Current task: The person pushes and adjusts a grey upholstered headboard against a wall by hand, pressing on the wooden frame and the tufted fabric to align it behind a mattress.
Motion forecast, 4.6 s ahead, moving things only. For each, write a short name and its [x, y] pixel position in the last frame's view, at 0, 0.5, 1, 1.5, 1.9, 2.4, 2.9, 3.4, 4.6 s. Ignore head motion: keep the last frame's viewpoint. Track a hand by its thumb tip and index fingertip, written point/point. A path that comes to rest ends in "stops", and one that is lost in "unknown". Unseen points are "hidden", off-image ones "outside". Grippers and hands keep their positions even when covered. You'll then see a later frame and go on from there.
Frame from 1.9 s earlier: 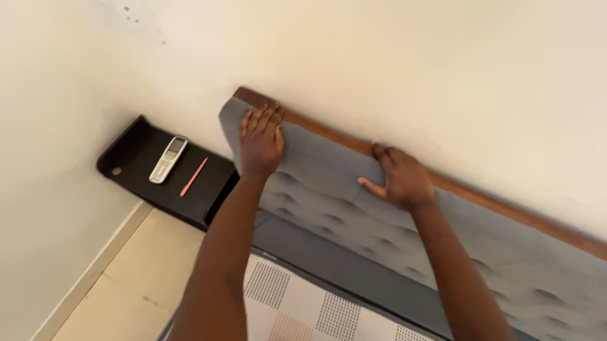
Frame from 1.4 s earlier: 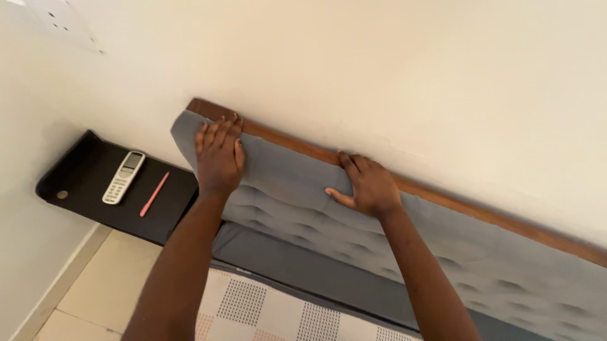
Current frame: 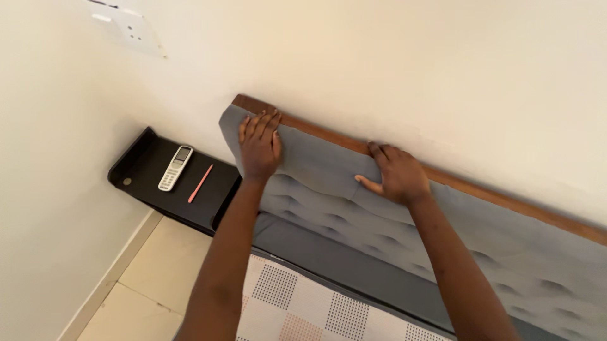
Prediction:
grey upholstered headboard with wooden frame: [408, 227] [412, 222] [412, 224] [410, 223] [411, 221] [396, 214] [387, 212] [397, 219] [402, 243]
left hand: [276, 133]/[278, 114] [232, 119]/[235, 107] [345, 168]/[346, 148] [257, 123]/[257, 106] [275, 121]/[232, 98] [276, 119]/[232, 98] [272, 115]/[230, 95] [268, 119]/[235, 99] [260, 121]/[219, 101]
right hand: [357, 178]/[373, 141] [356, 179]/[373, 144] [355, 179]/[371, 144] [354, 180]/[370, 144] [351, 180]/[366, 142] [318, 201]/[310, 177] [308, 182]/[309, 150] [312, 218]/[299, 204] [372, 208]/[372, 182]

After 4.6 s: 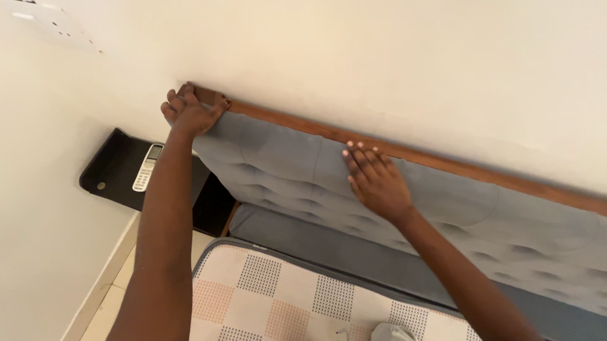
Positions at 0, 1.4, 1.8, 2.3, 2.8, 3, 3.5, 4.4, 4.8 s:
grey upholstered headboard with wooden frame: [384, 210] [370, 192] [363, 190] [347, 179] [341, 182] [336, 177] [331, 174] [333, 174] [341, 174]
left hand: [229, 104]/[185, 88] [202, 136]/[183, 134] [222, 174]/[220, 176] [214, 149]/[192, 143] [206, 164]/[194, 166] [211, 141]/[186, 137] [209, 157]/[204, 149] [176, 130]/[194, 127] [204, 162]/[213, 161]
right hand: [351, 179]/[347, 153] [327, 171]/[328, 128] [323, 167]/[324, 125] [330, 169]/[329, 125] [328, 170]/[329, 128] [329, 171]/[332, 129] [328, 169]/[332, 127] [327, 170]/[332, 131] [324, 163]/[329, 125]

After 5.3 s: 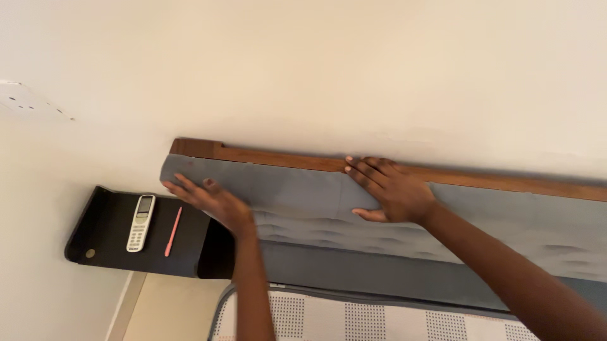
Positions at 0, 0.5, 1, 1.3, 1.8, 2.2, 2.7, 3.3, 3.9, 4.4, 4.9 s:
grey upholstered headboard with wooden frame: [379, 218] [385, 215] [401, 219] [413, 228] [399, 222] [407, 228] [409, 222] [411, 222] [439, 238] [452, 241] [461, 234]
left hand: [209, 185]/[177, 179] [264, 204]/[238, 209] [273, 217]/[246, 220] [299, 184]/[258, 174] [269, 211]/[246, 209] [261, 158]/[235, 137] [243, 179]/[210, 166] [229, 173]/[192, 167] [333, 143]/[284, 126] [326, 146]/[283, 127] [321, 151]/[282, 129]
right hand: [353, 210]/[351, 166] [354, 205]/[349, 159] [356, 207]/[351, 159] [357, 206]/[353, 159] [356, 205]/[352, 159] [358, 207]/[353, 160] [359, 203]/[354, 157] [357, 205]/[353, 158] [379, 201]/[379, 166] [595, 215]/[594, 191] [401, 209]/[403, 180]

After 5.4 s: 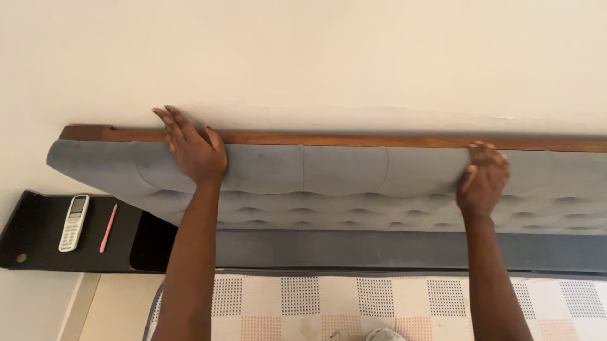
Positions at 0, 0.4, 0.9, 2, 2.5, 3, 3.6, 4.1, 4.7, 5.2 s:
grey upholstered headboard with wooden frame: [341, 185] [345, 182] [343, 185] [351, 179] [348, 178] [388, 179] [473, 178] [444, 172] [415, 179] [401, 184]
left hand: [208, 127]/[165, 106] [208, 127]/[166, 105] [210, 127]/[168, 105] [206, 129]/[166, 106] [202, 132]/[166, 108] [175, 133]/[149, 111] [442, 142]/[434, 127] [446, 137]/[430, 132] [438, 139]/[424, 140] [437, 135]/[424, 136]
right hand: [469, 159]/[467, 143] [330, 176]/[315, 177] [496, 157]/[469, 166] [519, 155]/[512, 140] [390, 163]/[388, 144] [535, 156]/[525, 137] [477, 150]/[471, 132] [570, 144]/[560, 129] [543, 144]/[533, 127] [552, 148]/[543, 129]

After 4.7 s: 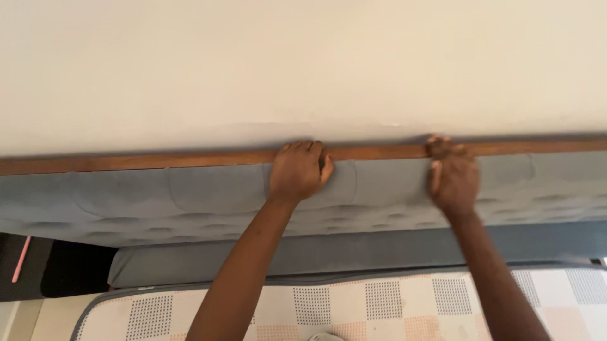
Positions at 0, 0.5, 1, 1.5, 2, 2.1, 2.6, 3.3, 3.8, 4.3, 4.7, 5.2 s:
grey upholstered headboard with wooden frame: [308, 197] [299, 201] [306, 200] [328, 202] [376, 196] [380, 198] [386, 195] [391, 192] [399, 191] [404, 192] [409, 191] [426, 194]
left hand: [328, 156]/[318, 156] [327, 151]/[318, 152] [325, 152]/[316, 150] [324, 152]/[313, 150] [315, 148]/[308, 143] [313, 149]/[307, 144] [309, 152]/[305, 147] [308, 152]/[305, 145] [306, 150]/[303, 144] [302, 150]/[300, 145] [297, 152]/[295, 144] [292, 153]/[288, 150]
right hand: [431, 158]/[427, 139] [442, 162]/[438, 140] [442, 159]/[443, 136] [358, 162]/[355, 142] [460, 157]/[456, 133] [488, 158]/[482, 136] [419, 179]/[416, 153] [454, 179]/[451, 153] [592, 164]/[598, 143] [568, 173]/[570, 146] outside outside

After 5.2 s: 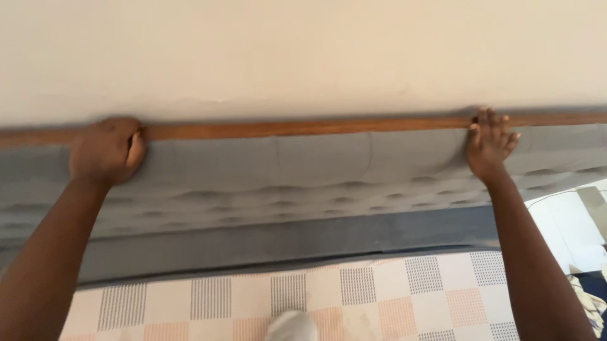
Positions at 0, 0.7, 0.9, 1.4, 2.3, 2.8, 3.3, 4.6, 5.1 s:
grey upholstered headboard with wooden frame: [294, 173] [332, 177] [364, 165] [415, 166] [398, 167] [406, 169] [393, 162] [376, 163] [391, 163]
left hand: [138, 134]/[139, 131] [345, 177]/[325, 135] [386, 162]/[368, 129] [377, 158]/[368, 133] [361, 155]/[350, 133] [359, 147]/[347, 129] [360, 137]/[347, 126] [443, 119]/[413, 130] [454, 114]/[422, 119]
right hand: [474, 127]/[482, 109] [476, 134]/[481, 116] [453, 143]/[462, 119] [492, 154]/[489, 136] [515, 144]/[513, 121] [443, 150]/[440, 126] [501, 125]/[498, 104] [520, 111]/[508, 111] [519, 107]/[507, 108]

